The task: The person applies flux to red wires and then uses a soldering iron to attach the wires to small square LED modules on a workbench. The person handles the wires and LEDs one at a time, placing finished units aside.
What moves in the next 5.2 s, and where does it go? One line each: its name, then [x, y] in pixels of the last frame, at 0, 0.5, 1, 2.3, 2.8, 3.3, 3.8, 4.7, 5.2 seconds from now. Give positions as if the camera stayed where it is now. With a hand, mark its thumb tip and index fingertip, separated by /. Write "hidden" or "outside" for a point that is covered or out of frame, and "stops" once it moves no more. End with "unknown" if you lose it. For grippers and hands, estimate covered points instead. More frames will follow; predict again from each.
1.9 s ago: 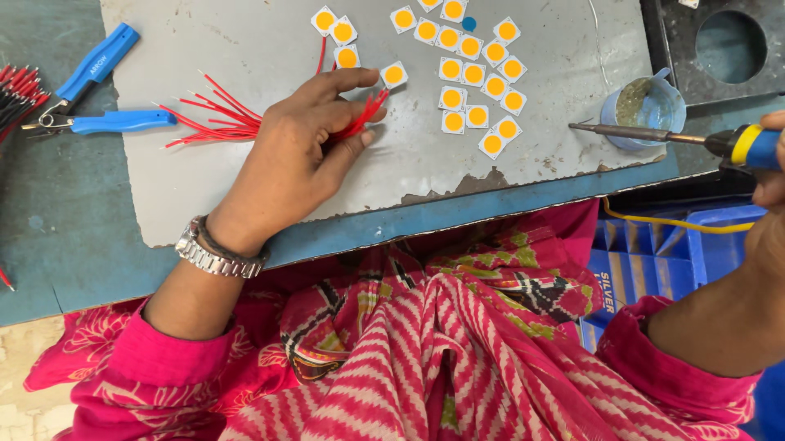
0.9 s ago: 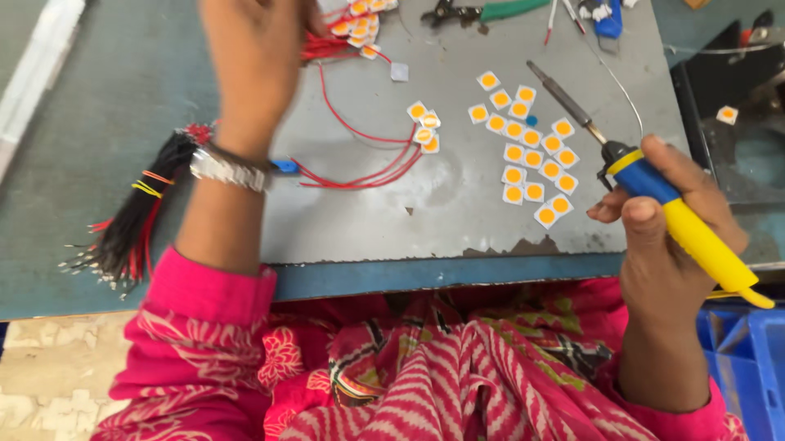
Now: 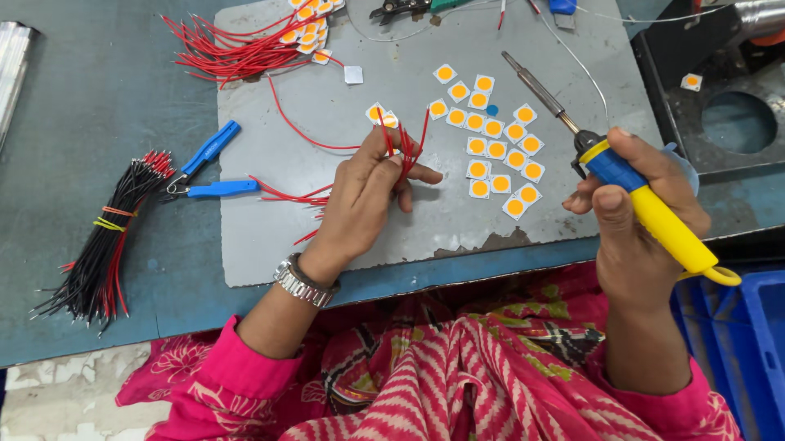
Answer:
yellow and blue soldering iron: [604, 162] [605, 156] [572, 154] [525, 165] [627, 170] [784, 254] [632, 258] [620, 258] [610, 256]
bunch of loose red wires: [392, 165] [400, 169] [395, 206] [389, 209] [396, 212] [397, 214] stops
square yellow LED module: [480, 189] [480, 189] [480, 189] [468, 213] [475, 217] stops
left hand: [391, 156]/[410, 154] [422, 168]/[418, 174] [431, 206]/[408, 208] [436, 235]/[442, 217] [450, 246]/[454, 216] [451, 247]/[457, 217] [454, 246]/[455, 221] stops
right hand: [607, 196]/[614, 147] [607, 194]/[614, 144] [527, 199]/[555, 162] [473, 224]/[503, 178] [568, 210]/[611, 179] outside [645, 254]/[649, 244] [624, 253]/[631, 243] [614, 249]/[621, 234]

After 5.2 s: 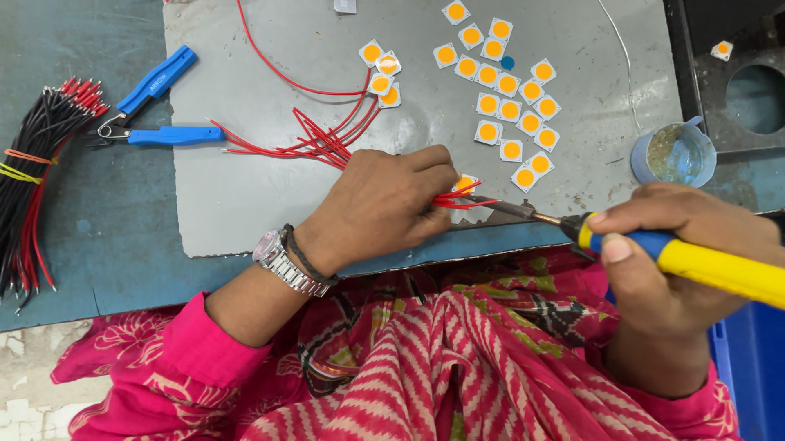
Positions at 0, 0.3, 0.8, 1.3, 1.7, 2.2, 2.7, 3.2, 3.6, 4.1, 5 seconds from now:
yellow and blue soldering iron: [601, 234] [601, 231] [600, 229] [602, 230] [622, 234] [663, 148] [519, 87] [557, 90] [531, 135] [520, 110] [526, 149]
bunch of loose red wires: [386, 176] [387, 176] [389, 175] [390, 175] [390, 175] [389, 176] [360, 138] [375, 152] [383, 165] [373, 170] [379, 186]
square yellow LED module: [465, 185] [465, 185] [465, 185] [465, 185] [465, 185] [467, 188] [434, 82] [418, 86] stops
square yellow LED module: [487, 132] [487, 132] [487, 132] [487, 132] [487, 132] [487, 132] [492, 133] [492, 154] [481, 166] [484, 164] [474, 190]
left hand: [441, 211]/[442, 188] [442, 213]/[443, 189] [438, 213]/[443, 188] [440, 214]/[448, 189] [441, 214]/[447, 189] [439, 212]/[444, 188] [408, 109]/[394, 119] [428, 128]/[431, 108] [439, 159]/[432, 143] [428, 170]/[421, 152] [438, 218]/[453, 188]
right hand: [607, 227]/[614, 213] [610, 223]/[616, 213] [605, 223]/[613, 207] [604, 222]/[614, 206] [624, 229]/[631, 217] [687, 185]/[695, 155] [489, 142]/[503, 93] [498, 164]/[528, 105] [490, 186]/[520, 136] [464, 175]/[503, 116] [480, 202]/[511, 158]

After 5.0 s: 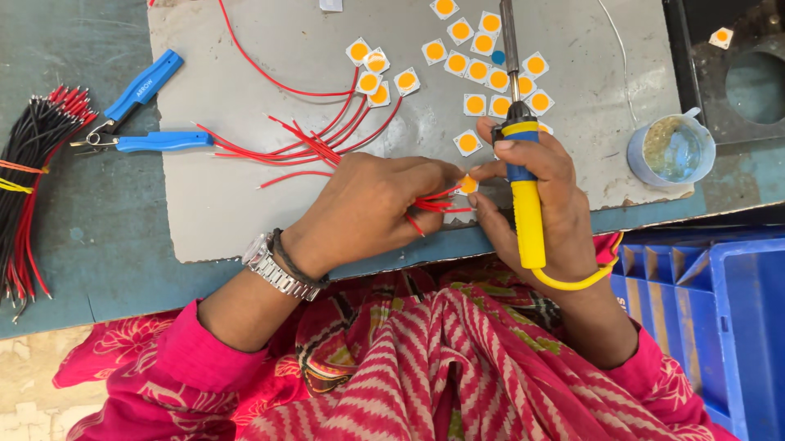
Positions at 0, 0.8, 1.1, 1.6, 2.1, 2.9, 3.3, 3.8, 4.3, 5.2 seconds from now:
yellow and blue soldering iron: [521, 141] [728, 196] [654, 231] [621, 232] [623, 237] [601, 238] [628, 230] [650, 168] [499, 76] [539, 131]
bunch of loose red wires: [374, 184] [378, 181] [376, 179] [378, 180] [383, 179] [385, 179] [385, 179] [344, 144] [345, 138] [372, 175]
square yellow LED module: [469, 185] [470, 185] [470, 185] [470, 185] [470, 185] [470, 185] [470, 185] [415, 100] [368, 29] [368, 29]
square yellow LED module: [467, 142] [467, 142] [467, 142] [467, 142] [467, 142] [467, 142] [467, 142] [467, 142] [467, 142] [469, 171]
left hand: [435, 214]/[449, 183] [444, 213]/[456, 181] [440, 210]/[454, 181] [446, 216]/[455, 184] [445, 216]/[454, 182] [441, 211]/[454, 186] [443, 212]/[457, 182] [413, 152]/[411, 124] [403, 108]/[395, 105] [421, 177]/[412, 167]
right hand: [477, 197]/[505, 151] [760, 232]/[743, 210] [687, 239]/[686, 222] [638, 233]/[643, 213] [626, 233]/[634, 214] [612, 236]/[619, 213] [638, 242]/[649, 224] [661, 211]/[679, 152] [486, 126]/[488, 85] [475, 181]/[523, 141]

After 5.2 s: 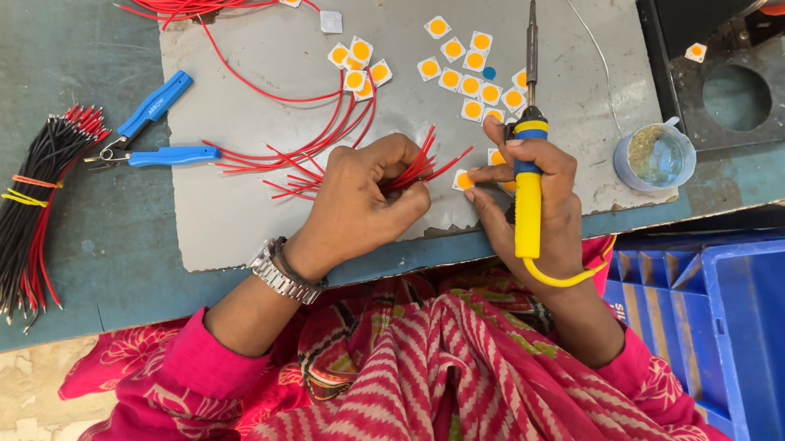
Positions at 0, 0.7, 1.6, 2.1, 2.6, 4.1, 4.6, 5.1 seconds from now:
yellow and blue soldering iron: [531, 141] [530, 142] [593, 154] [666, 224] [625, 216] [596, 233] [603, 230] [603, 229]
bunch of loose red wires: [370, 186] [365, 191] [372, 195] [378, 192] [382, 193] stops
left hand: [419, 187]/[410, 177] [435, 194]/[428, 184] [438, 206]/[446, 185] [440, 206]/[456, 178] [441, 210]/[459, 177] [444, 207]/[455, 184] stops
right hand: [471, 190]/[515, 151] [469, 191]/[516, 153] [551, 187]/[589, 143] [702, 227]/[700, 204] [645, 213]/[648, 206] [592, 230]/[603, 213] [606, 229]/[616, 217] [610, 231]/[618, 212]

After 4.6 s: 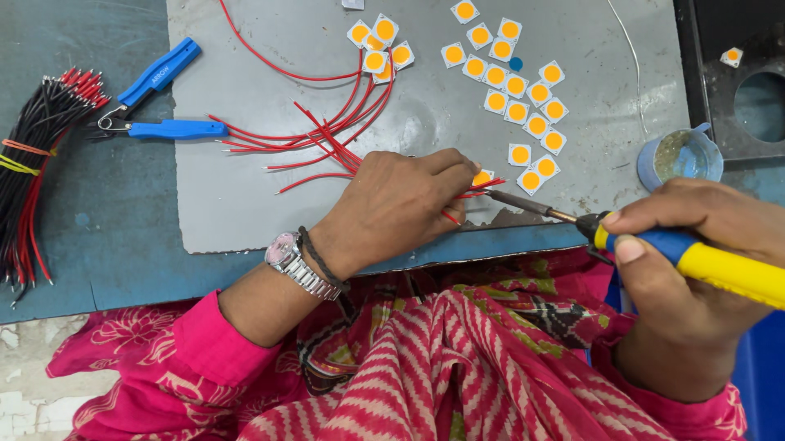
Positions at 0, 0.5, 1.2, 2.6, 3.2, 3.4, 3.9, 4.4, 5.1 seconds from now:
yellow and blue soldering iron: [616, 234] [616, 233] [617, 234] [615, 315] [690, 310] [704, 291] [632, 250] [633, 235] [628, 231]
bunch of loose red wires: [392, 184] [394, 184] [393, 184] [370, 189] [375, 187] [378, 184] [392, 187] stops
left hand: [453, 199]/[465, 178] [456, 202]/[465, 179] [457, 204]/[467, 180] [442, 210]/[444, 191] [441, 213]/[448, 192] [446, 209]/[453, 190] [454, 212]/[466, 186] stops
right hand: [620, 234]/[630, 222] [623, 236]/[632, 217] [625, 241]/[633, 220] [587, 332]/[607, 315] [685, 335]/[715, 306] [729, 302]/[727, 281] [639, 247]/[647, 232] [654, 235]/[652, 223] [646, 230]/[645, 217]

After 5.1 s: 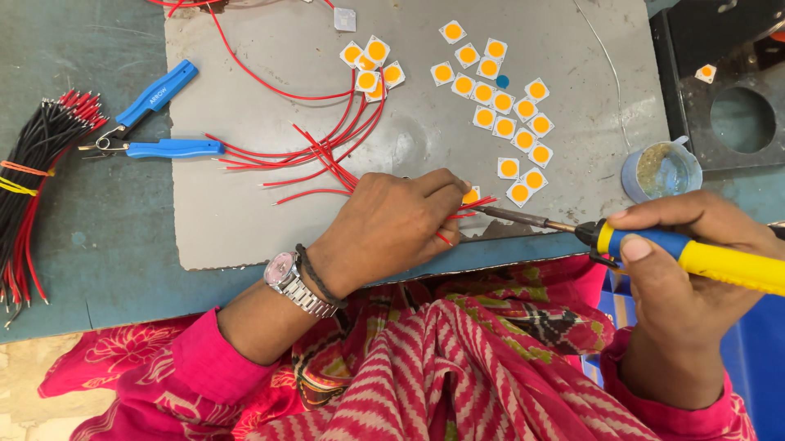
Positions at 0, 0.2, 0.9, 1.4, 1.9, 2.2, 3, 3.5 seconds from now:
yellow and blue soldering iron: [616, 240] [612, 238] [608, 247] [598, 247] [610, 249] [598, 251] [659, 239] [606, 180]
bunch of loose red wires: [386, 201] [384, 201] [382, 203] [382, 203] [381, 204] [381, 206] [382, 206] [347, 167]
square yellow LED module: [471, 196] [471, 196] [471, 196] [471, 196] [471, 196] [471, 196] [467, 196] [425, 96]
left hand: [445, 222]/[453, 199] [443, 222]/[452, 198] [443, 221]/[449, 198] [443, 221]/[446, 201] [442, 224]/[447, 201] [442, 223]/[447, 199] [443, 221]/[440, 202] [405, 145]/[403, 132]
right hand: [633, 239]/[632, 226] [625, 234]/[626, 220] [618, 239]/[620, 231] [610, 242]/[613, 229] [621, 251]/[622, 239] [603, 242]/[607, 230] [681, 252]/[679, 234] [569, 206]/[588, 183]

